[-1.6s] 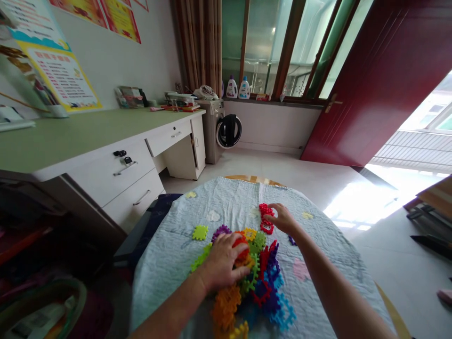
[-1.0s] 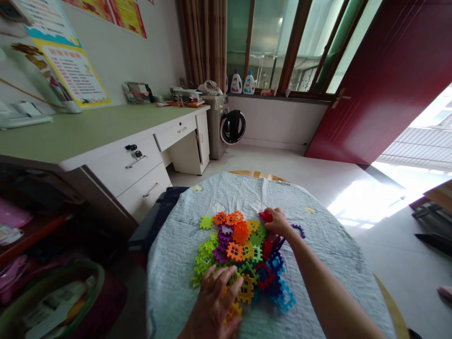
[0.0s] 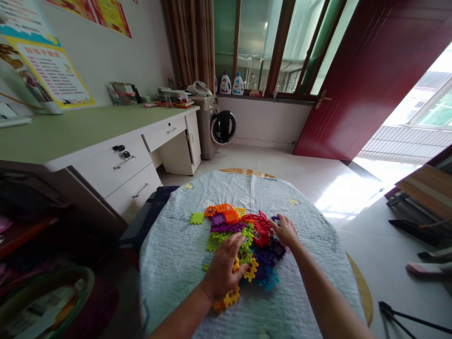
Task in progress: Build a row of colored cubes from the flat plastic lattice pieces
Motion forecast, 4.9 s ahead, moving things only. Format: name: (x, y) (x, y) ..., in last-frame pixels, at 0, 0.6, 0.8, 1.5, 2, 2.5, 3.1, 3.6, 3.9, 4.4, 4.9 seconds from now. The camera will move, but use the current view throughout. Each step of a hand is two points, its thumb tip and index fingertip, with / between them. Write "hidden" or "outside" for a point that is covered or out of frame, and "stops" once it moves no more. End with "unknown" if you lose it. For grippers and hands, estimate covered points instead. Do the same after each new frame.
pile of colorful lattice pieces: (242, 250) (236, 253) (235, 257) (226, 258) (229, 265) (241, 263) (238, 258) (239, 256) (241, 249) (241, 255) (238, 257)
left hand: (240, 263)/(243, 237) (235, 233)/(230, 219) (241, 240)/(236, 219) (209, 290)/(198, 246) (217, 280)/(205, 242) (226, 252)/(218, 228) (237, 313)/(231, 256) (242, 278)/(234, 240) (255, 251)/(247, 221) (225, 214)/(226, 206) (227, 235)/(225, 231)

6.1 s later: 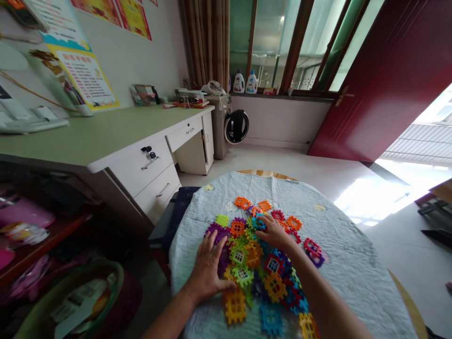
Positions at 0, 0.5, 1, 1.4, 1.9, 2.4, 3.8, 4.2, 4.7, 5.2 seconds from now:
pile of colorful lattice pieces: (256, 264) (256, 262) (257, 265) (263, 274) (264, 275) (268, 282) (275, 290) stops
orange square frame piece: (264, 205) (264, 205) (264, 205) (264, 205) (258, 222) hidden hidden hidden hidden hidden
left hand: (235, 288)/(226, 238) (228, 236)/(224, 225) (224, 235)/(221, 224) (227, 238)/(224, 226) (226, 237)/(223, 226) (227, 238)/(226, 229) (233, 338)/(229, 270) (242, 319)/(237, 270) (238, 293)/(231, 263) (238, 250)/(237, 238)
right hand: (258, 233)/(255, 220) (244, 213)/(243, 206) (239, 222)/(238, 225) (253, 225)/(249, 225) (256, 228)/(255, 222) (281, 217)/(282, 211) (305, 252)/(303, 241) (305, 259)/(299, 254) (293, 248)/(288, 241) (310, 261)/(308, 252)

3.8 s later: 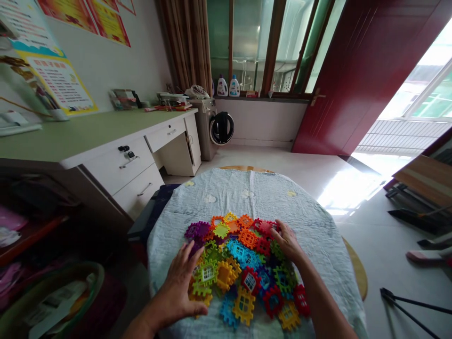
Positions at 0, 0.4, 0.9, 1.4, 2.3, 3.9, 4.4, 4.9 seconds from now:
pile of colorful lattice pieces: (244, 264) (243, 263) (242, 263) (243, 266) (238, 261) (241, 258) (236, 258) (242, 255)
solid red square piece: hidden hidden hidden (252, 243) (252, 243) (252, 243) (255, 239) (224, 251)
left hand: (203, 306)/(201, 250) (213, 291)/(209, 249) (209, 269)/(204, 245) (211, 233)/(212, 224) (226, 322)/(220, 259) (241, 248)/(243, 246) (210, 295)/(207, 253) (219, 282)/(206, 242)
right hand: (272, 230)/(273, 223) (267, 233)/(264, 231) (260, 227)/(257, 222) (274, 235)/(276, 230) (277, 312)/(278, 259) (282, 241)/(280, 235) (252, 248)/(249, 227) (222, 261)/(217, 234)

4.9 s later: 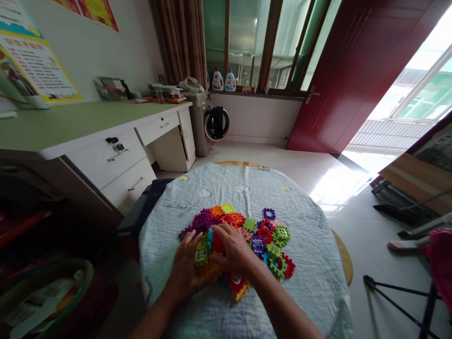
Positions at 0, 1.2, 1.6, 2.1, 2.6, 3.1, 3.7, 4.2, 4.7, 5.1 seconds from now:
pile of colorful lattice pieces: (236, 247) (236, 248) (232, 249) (234, 248) (233, 248) (231, 249) (229, 253) (234, 256) (228, 255) (228, 254)
left hand: (213, 273)/(200, 235) (208, 258)/(202, 234) (205, 250)/(203, 240) (222, 265)/(224, 248) (201, 235)/(199, 230) (206, 224)/(205, 215) (201, 209)/(203, 207) (225, 229)/(231, 219) (196, 222)/(195, 217) (199, 223)/(197, 222)
right hand: (216, 253)/(212, 226) (202, 259)/(195, 244) (239, 251)/(230, 241) (256, 250)/(248, 239) (259, 250)/(253, 236) (241, 240)/(234, 231) (236, 230)/(232, 222) (259, 232)/(255, 225) (230, 211)/(235, 200) (227, 208)/(231, 212)

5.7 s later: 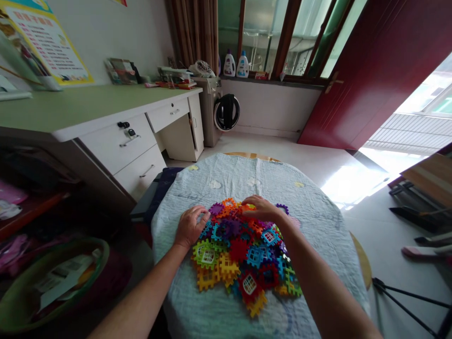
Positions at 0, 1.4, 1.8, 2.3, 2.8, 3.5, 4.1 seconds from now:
pile of colorful lattice pieces: (242, 252) (242, 244) stops
solid red square piece: (239, 250) (239, 250) (239, 250) (251, 227) (252, 225) (243, 227) (243, 226)
right hand: (243, 214)/(240, 206) (246, 324)/(252, 255) (230, 271)/(235, 236) (245, 231)/(245, 218) (251, 235)/(248, 216) (249, 230)/(236, 220) (250, 229)/(237, 222)

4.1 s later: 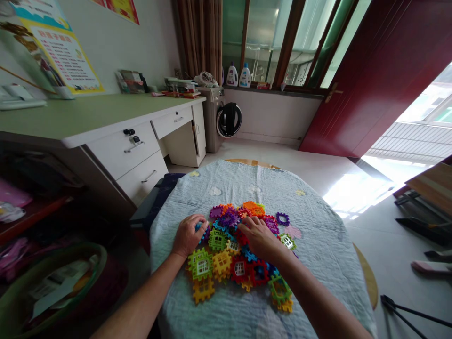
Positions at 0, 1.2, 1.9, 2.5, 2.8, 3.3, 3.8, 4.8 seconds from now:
pile of colorful lattice pieces: (240, 250) (240, 250) (240, 250) (240, 250) (240, 250) (244, 252) (245, 261) (239, 260)
solid red square piece: (242, 235) (300, 210) (303, 208) stops
left hand: (207, 223)/(206, 225) (207, 223)/(205, 224) (207, 223)/(204, 224) (206, 223)/(204, 224) (206, 222)/(205, 223) (240, 211)/(236, 205) (240, 245)/(242, 234) (200, 216)/(199, 217)
right hand: (250, 238)/(237, 230) (304, 218)/(296, 202) (305, 216)/(298, 203) (304, 215)/(297, 206) (305, 215)/(297, 201) (255, 218)/(247, 203) (262, 224)/(254, 224) (285, 232)/(281, 221)

